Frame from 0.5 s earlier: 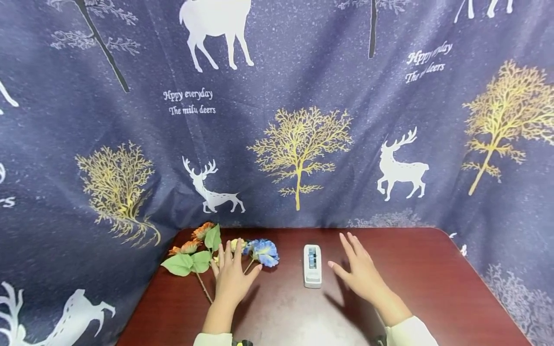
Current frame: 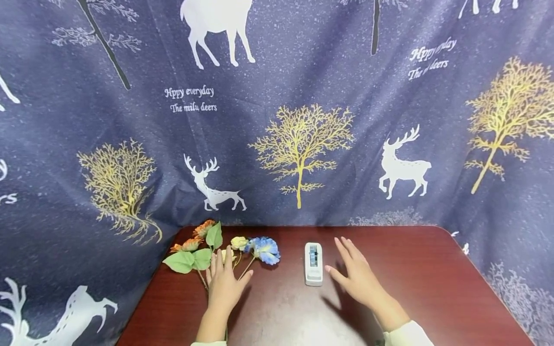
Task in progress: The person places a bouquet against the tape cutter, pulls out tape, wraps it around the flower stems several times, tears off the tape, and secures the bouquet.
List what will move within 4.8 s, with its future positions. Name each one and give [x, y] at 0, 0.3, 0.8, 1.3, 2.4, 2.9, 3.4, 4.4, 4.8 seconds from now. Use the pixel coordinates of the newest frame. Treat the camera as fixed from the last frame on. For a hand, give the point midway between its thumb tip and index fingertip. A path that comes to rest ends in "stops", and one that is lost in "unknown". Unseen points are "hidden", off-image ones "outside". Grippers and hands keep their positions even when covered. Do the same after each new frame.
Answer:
left hand: [238, 260] [231, 265] [224, 272] [214, 280] [216, 299] [219, 303] [220, 299] [229, 288] [239, 285]
right hand: [332, 253] [328, 257] [319, 268] [312, 277] [295, 293] [293, 296] [289, 299] [281, 310] [275, 312]

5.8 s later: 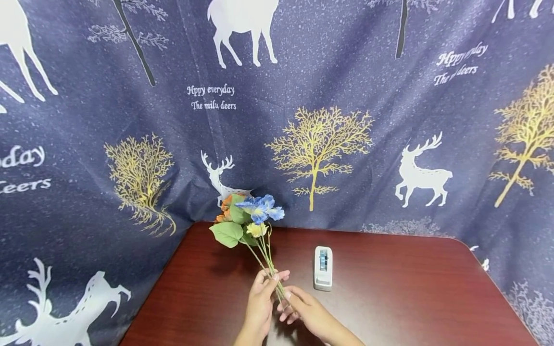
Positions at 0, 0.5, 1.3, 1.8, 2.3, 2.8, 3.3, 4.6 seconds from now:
artificial flower bouquet: [253, 234] [262, 228] [258, 243] [255, 253] [248, 259] [255, 260] [256, 261] [255, 266]
left hand: [277, 276] [293, 271] [308, 269] [306, 267] [301, 261] [309, 265] [315, 270] [303, 262]
right hand: [280, 296] [293, 291] [317, 288] [323, 287] [330, 264] [330, 267] stops

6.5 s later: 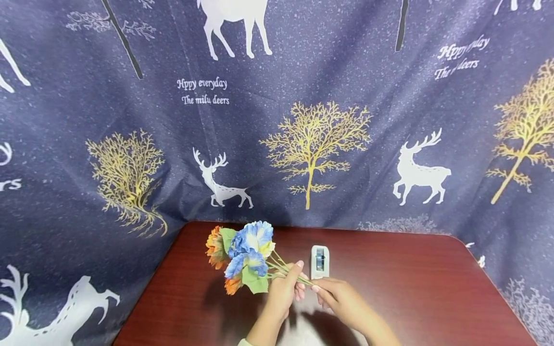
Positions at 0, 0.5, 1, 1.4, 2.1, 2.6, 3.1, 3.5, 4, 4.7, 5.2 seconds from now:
artificial flower bouquet: [258, 259] [261, 260] [261, 263] [262, 271] [262, 278] [262, 281] [264, 280] [263, 281] [264, 280] stops
left hand: [303, 272] [307, 275] [315, 304] [314, 286] stops
right hand: [312, 296] [317, 299] [321, 293] [320, 296] [321, 292] [320, 292] [321, 291] [322, 288] [321, 289] [322, 290] [325, 280]

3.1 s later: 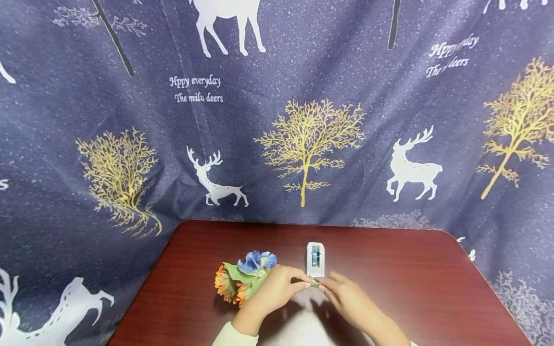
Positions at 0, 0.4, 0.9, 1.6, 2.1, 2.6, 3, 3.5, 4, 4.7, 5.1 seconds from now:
right hand: [317, 287] [318, 285] [317, 286] [318, 286] [321, 276] [316, 276] [316, 276] [316, 275] [316, 272] [317, 275] [318, 279]

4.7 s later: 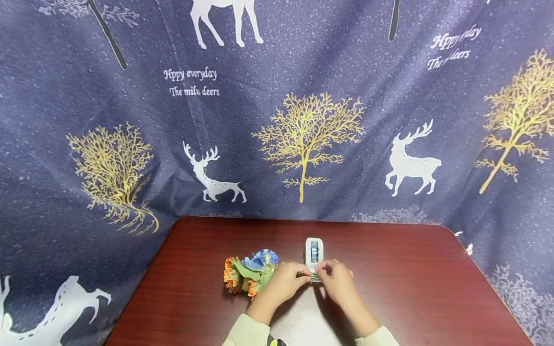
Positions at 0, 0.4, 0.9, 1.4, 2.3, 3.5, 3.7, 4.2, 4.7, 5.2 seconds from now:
right hand: [316, 271] [317, 275] [317, 280] [316, 284] [316, 289] [317, 284] [318, 281] [319, 275] stops

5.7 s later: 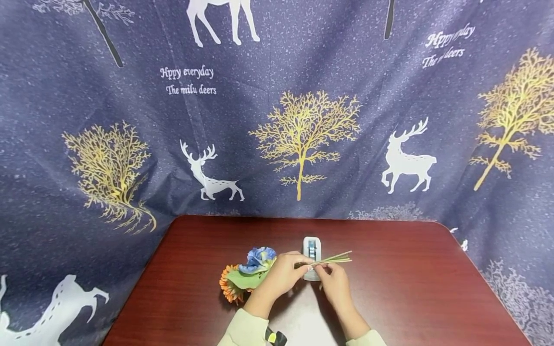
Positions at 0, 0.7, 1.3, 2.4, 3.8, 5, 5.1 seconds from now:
left hand: [311, 265] [313, 266] [314, 270] [310, 273] [309, 281] [310, 286] [309, 286]
right hand: [315, 269] [314, 269] [316, 272] [316, 270] [320, 277] [329, 278] [336, 271]

